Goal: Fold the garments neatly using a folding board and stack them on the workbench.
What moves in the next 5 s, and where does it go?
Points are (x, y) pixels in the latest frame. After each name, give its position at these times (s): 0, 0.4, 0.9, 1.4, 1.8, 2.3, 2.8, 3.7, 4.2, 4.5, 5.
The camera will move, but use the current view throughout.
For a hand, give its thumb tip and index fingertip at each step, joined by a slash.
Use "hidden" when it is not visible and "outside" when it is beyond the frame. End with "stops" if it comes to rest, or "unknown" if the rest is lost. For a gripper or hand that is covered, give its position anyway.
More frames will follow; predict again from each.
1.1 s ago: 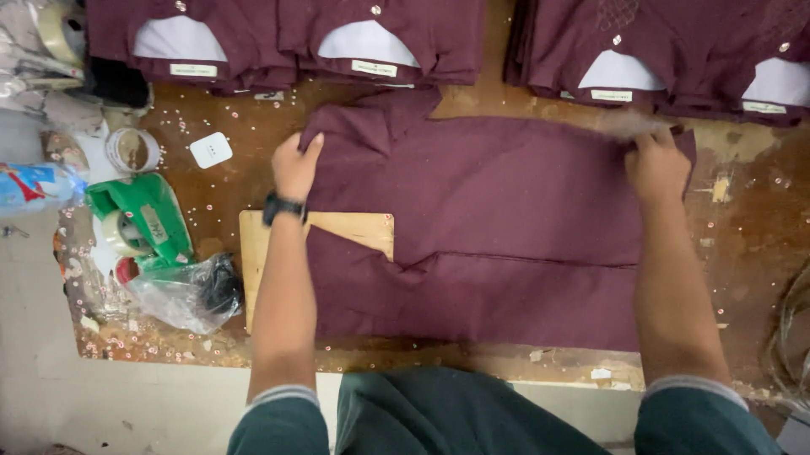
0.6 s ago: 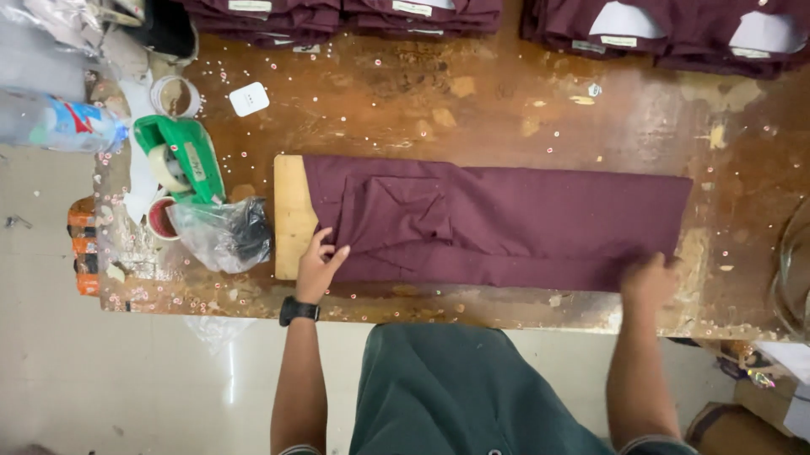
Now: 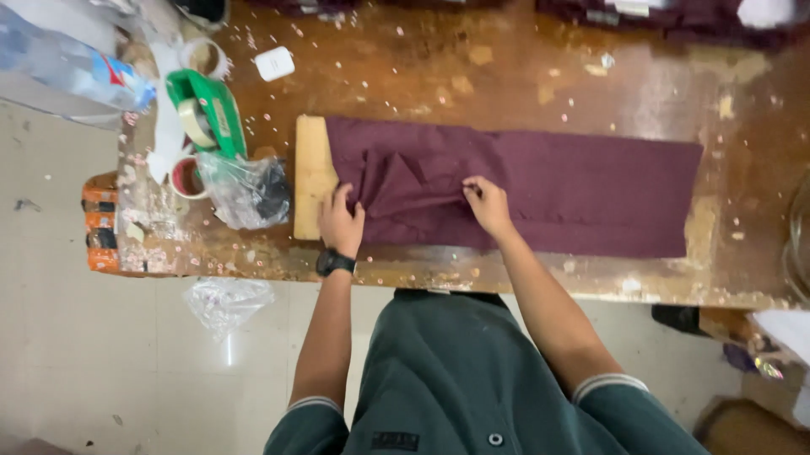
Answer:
maroon shirt: (506, 190) (519, 199) (513, 188) (491, 193) (473, 208) (429, 200) (341, 199) (415, 206) (440, 219) (433, 214) (433, 211)
wooden folding board: (361, 181) (361, 181) (361, 181) (361, 181) (361, 181) (361, 181) (361, 181) (454, 222) stops
left hand: (358, 208)/(351, 190) (473, 218)/(468, 195) (633, 271)/(640, 239) (629, 242)/(620, 233) (486, 247)/(460, 248) (523, 257)/(509, 235) (346, 240)/(344, 236) (409, 283)/(408, 274) (419, 269)/(407, 268) (419, 268)/(405, 266) (406, 255)/(398, 256)
right hand: (466, 195)/(463, 188) (538, 177)/(542, 154) (701, 169)/(720, 154) (621, 148)/(621, 133) (565, 194)/(548, 186) (536, 196)/(535, 192) (311, 182)/(301, 173) (481, 148)/(474, 149) (488, 184)/(488, 169) (481, 186)/(482, 176) (523, 247)/(522, 243)

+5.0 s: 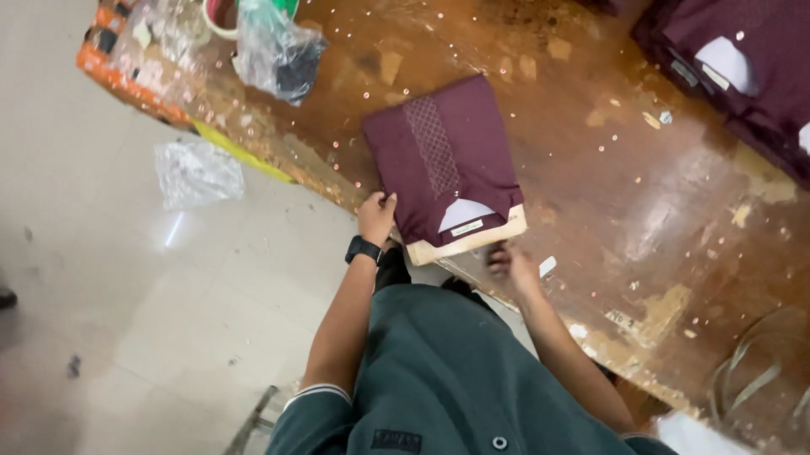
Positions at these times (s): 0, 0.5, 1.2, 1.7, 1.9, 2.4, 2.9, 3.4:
maroon shirt: (443, 158) (447, 145) (428, 155) (617, 261) (730, 305) outside outside outside
wooden folding board: (453, 190) (527, 289) (651, 139) stops
left hand: (394, 193)/(385, 193) (391, 187)/(388, 193) (380, 191)/(373, 193) (549, 243)/(538, 236) (668, 264)/(654, 257) (768, 243)/(769, 224) (747, 247)/(752, 241) (699, 252)/(711, 247)
right hand: (504, 238)/(504, 237) (556, 347)/(555, 354) (470, 167)/(491, 163) (610, 293)/(607, 289) (703, 328)/(703, 324) outside outside (801, 238)/outside

